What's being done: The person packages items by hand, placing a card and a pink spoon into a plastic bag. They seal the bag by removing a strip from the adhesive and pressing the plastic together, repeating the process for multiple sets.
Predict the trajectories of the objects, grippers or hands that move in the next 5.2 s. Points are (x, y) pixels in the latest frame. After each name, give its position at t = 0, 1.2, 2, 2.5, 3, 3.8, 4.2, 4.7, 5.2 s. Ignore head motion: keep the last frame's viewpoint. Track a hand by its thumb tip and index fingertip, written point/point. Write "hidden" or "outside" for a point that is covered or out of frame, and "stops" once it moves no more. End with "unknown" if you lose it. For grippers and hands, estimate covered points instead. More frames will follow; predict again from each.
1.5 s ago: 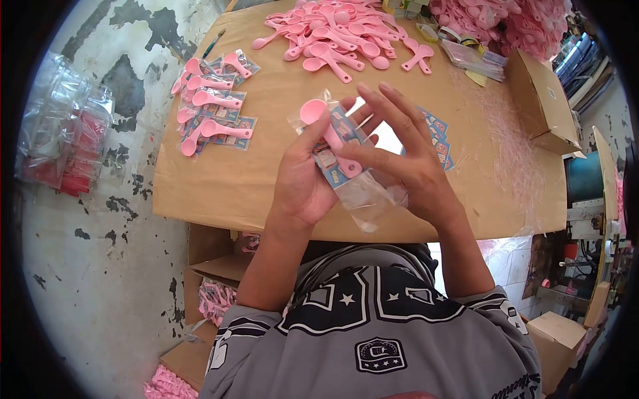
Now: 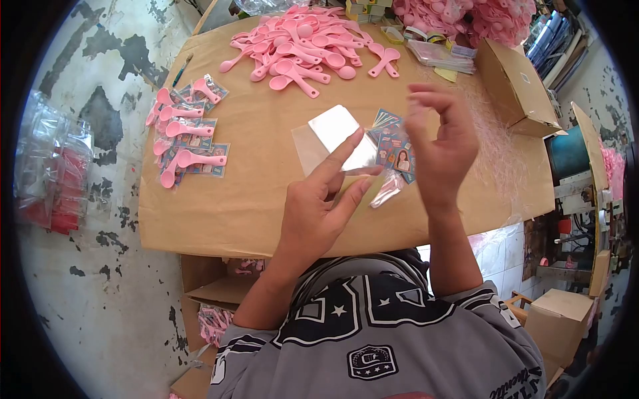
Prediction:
clear packet with pink spoon and card: (354, 184) (351, 185) (242, 146) (213, 157) stops
clear plastic bag: (308, 150) (308, 150) (308, 150) (317, 168) (286, 155) (296, 147) (298, 145) (305, 154) (328, 163)
blue picture card: (397, 155) (397, 155) (397, 155) (399, 155) (423, 126) (353, 154) (340, 161) (338, 160) (335, 157)
left hand: (365, 183)/(352, 133) (316, 164)/(320, 154) (249, 160)/(240, 134) (313, 176)/(296, 171) (285, 160)/(264, 139) (298, 150)/(272, 131) (304, 152)/(278, 134) (316, 155)/(287, 132) (324, 158)/(288, 128)
right hand: (413, 110)/(419, 102) (377, 154)/(365, 155) (413, 123)/(414, 107) (408, 167)/(416, 142) (417, 139)/(424, 138) (361, 169)/(354, 164) (353, 173)/(349, 170) (367, 166)/(361, 159) (365, 156)/(368, 154)

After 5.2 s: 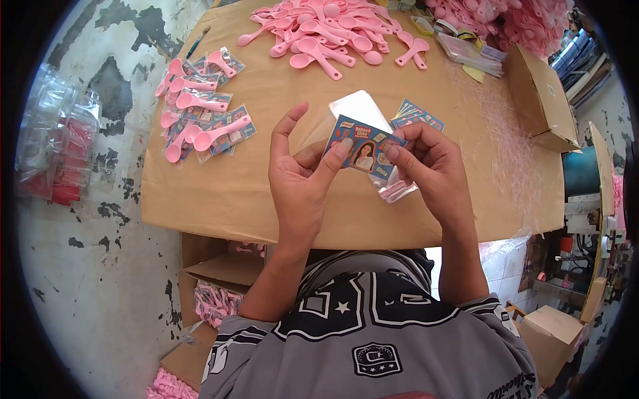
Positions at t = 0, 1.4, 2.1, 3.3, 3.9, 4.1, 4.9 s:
clear plastic bag: (349, 152) (333, 152) (297, 154) (302, 143) (346, 162) (331, 156) (372, 161)
blue picture card: (363, 148) (329, 146) (295, 152) (293, 141) (337, 153) (323, 148) (372, 167)
pink plastic spoon: (413, 51) (413, 51) (417, 44) (340, 164) (331, 146) (316, 140) (381, 129)
left hand: (346, 146)/(308, 108) (320, 125)/(322, 90) (267, 127)/(286, 114) (267, 120)/(287, 105) (311, 126)/(337, 114) (305, 118)/(327, 105) (360, 144)/(365, 114)
right hand: (390, 148)/(392, 146) (358, 174)/(373, 152) (399, 56)/(421, 59) (376, 193)/(372, 174) (368, 184)/(388, 145) (396, 189)/(388, 180) (387, 159)/(394, 118)

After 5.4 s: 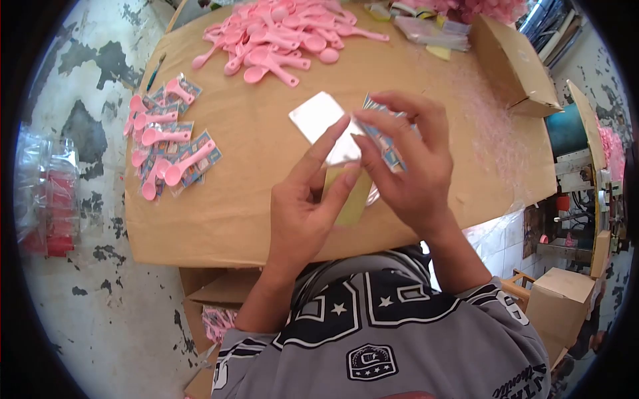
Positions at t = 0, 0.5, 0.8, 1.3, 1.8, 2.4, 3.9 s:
clear plastic bag: (347, 185) (365, 196) (326, 182) (350, 181) (365, 185) (350, 183) (212, 141)
blue picture card: (348, 194) (365, 203) (326, 185) (350, 183) (363, 186) (350, 184) (217, 144)
pink plastic spoon: (328, 145) (320, 152) (315, 156) (342, 154) hidden hidden (209, 139)
left hand: (352, 174)/(336, 125) (368, 193)/(349, 135) (317, 165)/(314, 141) (330, 167)/(329, 144) (328, 177)/(331, 168) (326, 159)/(307, 122) (223, 178)/(226, 155)
right hand: (366, 143)/(367, 118) (411, 113)/(416, 101) (452, 113)/(451, 106) (365, 155)/(358, 148) (386, 148)/(376, 153) (373, 151)/(369, 116) (475, 92)/(476, 80)

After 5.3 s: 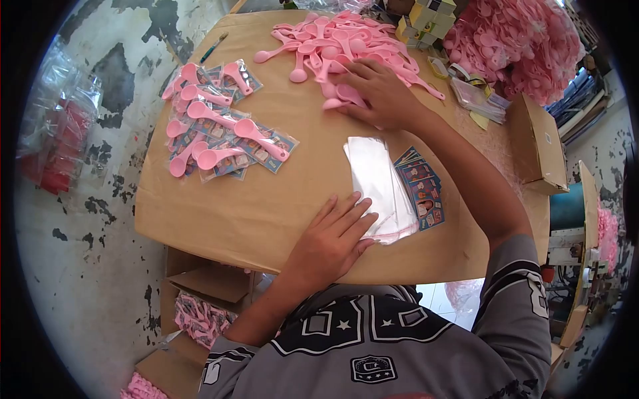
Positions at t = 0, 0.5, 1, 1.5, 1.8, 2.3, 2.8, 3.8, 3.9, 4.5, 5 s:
clear plastic bag: (371, 188) (371, 196) (374, 198) (368, 193) (355, 184) (357, 180) (325, 170) (370, 180) (371, 180) (364, 201) (315, 197)
blue picture card: (427, 202) (427, 202) (432, 206) (458, 192) (484, 191) (422, 200) (414, 203) (379, 181) (380, 183) (363, 202) (309, 193)
pink plastic spoon: (354, 97) (389, 123) stops
pink plastic spoon: (337, 103) (377, 123) stops
left hand: (368, 242)/(374, 217) (359, 216)/(336, 205) (361, 204)/(345, 200) (358, 197)/(339, 196) (351, 193)/(335, 192) (353, 195)/(337, 167) (332, 178)/(330, 158) (389, 201)/(391, 179) (391, 201)/(393, 175) (365, 180)/(358, 135) (292, 162)/(308, 146)
right hand: (343, 111)/(339, 79) (423, 152)/(425, 135) (427, 206)/(448, 201) (459, 189)/(456, 192) (484, 189)/(484, 183) (423, 206)/(427, 199) (423, 211)/(420, 205) (411, 204)/(412, 192) (408, 203)/(406, 190) (384, 208)/(390, 207) (414, 206)/(417, 196)

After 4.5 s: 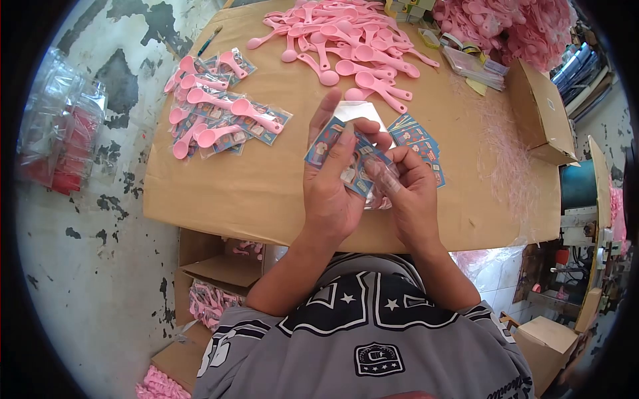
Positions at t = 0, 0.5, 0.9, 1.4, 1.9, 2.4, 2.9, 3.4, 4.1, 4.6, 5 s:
clear plastic bag: (351, 160) (304, 160) (300, 163) (273, 154) (332, 159) (334, 161) (398, 172) (359, 180) (379, 195) (354, 174) (366, 172)
blue picture card: (346, 157) (297, 155) (287, 158) (263, 151) (326, 155) (321, 152) (373, 163) (359, 186) (380, 199) (354, 175) (365, 173)
pink plastic spoon: (379, 91) (379, 91) (377, 90) (376, 162) (323, 150) (315, 144) (369, 159) (363, 158) (389, 178) (352, 148) (361, 148)
left hand: (343, 132)/(336, 93) (277, 125)/(293, 111) (260, 131)/(281, 114) (227, 134)/(246, 112) (296, 129)/(325, 112) (299, 120)/(331, 109) (315, 126)/(346, 118) (371, 159)/(364, 123) (388, 185)/(376, 129) (354, 157)/(354, 136) (348, 158)/(352, 137)
right hand: (372, 165)/(379, 165) (404, 163)/(406, 152) (391, 101)/(398, 95) (399, 176)/(398, 170) (368, 184)/(376, 164) (398, 189)/(390, 174) (388, 172)/(379, 149) (399, 147)/(415, 112) (424, 123)/(430, 112) (397, 153)/(392, 143) (389, 151)/(384, 139)

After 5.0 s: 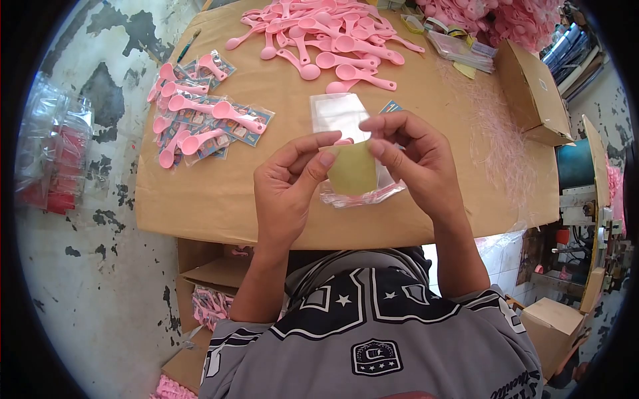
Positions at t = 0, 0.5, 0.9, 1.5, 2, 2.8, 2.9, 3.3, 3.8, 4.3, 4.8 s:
clear plastic bag: (351, 168) (354, 185) (353, 176) (239, 115) (229, 114) stops
blue picture card: (351, 169) (355, 184) (353, 176) (248, 115) (237, 114) stops
pink plastic spoon: (344, 143) (345, 156) (300, 138) (237, 117) (226, 114) stops
clear plastic bag: hidden hidden (335, 127) (335, 127) (335, 150) (289, 138) (296, 141) (305, 139) (294, 141) (290, 141) (311, 157)
blue picture card: (392, 145) (392, 145) (392, 145) (392, 145) (392, 145) (415, 156) (414, 157) (439, 133) (374, 152) (398, 135) (355, 174)
left hand: (330, 155)/(333, 132) (316, 174)/(322, 167) (325, 169)/(317, 139) (237, 151)/(236, 112) (296, 162)/(299, 154) (312, 152)/(317, 141) (315, 150)/(317, 139) (307, 139)/(311, 130) (299, 140)/(301, 127) (298, 136)/(301, 124) (317, 147)/(318, 132)
right hand: (373, 144)/(368, 132) (379, 159)/(372, 159) (368, 153)/(369, 128) (403, 140)/(403, 124) (351, 177)/(353, 168) (421, 158)/(441, 155) (419, 158)/(437, 158) (446, 138)/(445, 130) (389, 158)/(387, 150) (406, 143)/(404, 136) (373, 171)/(369, 160)

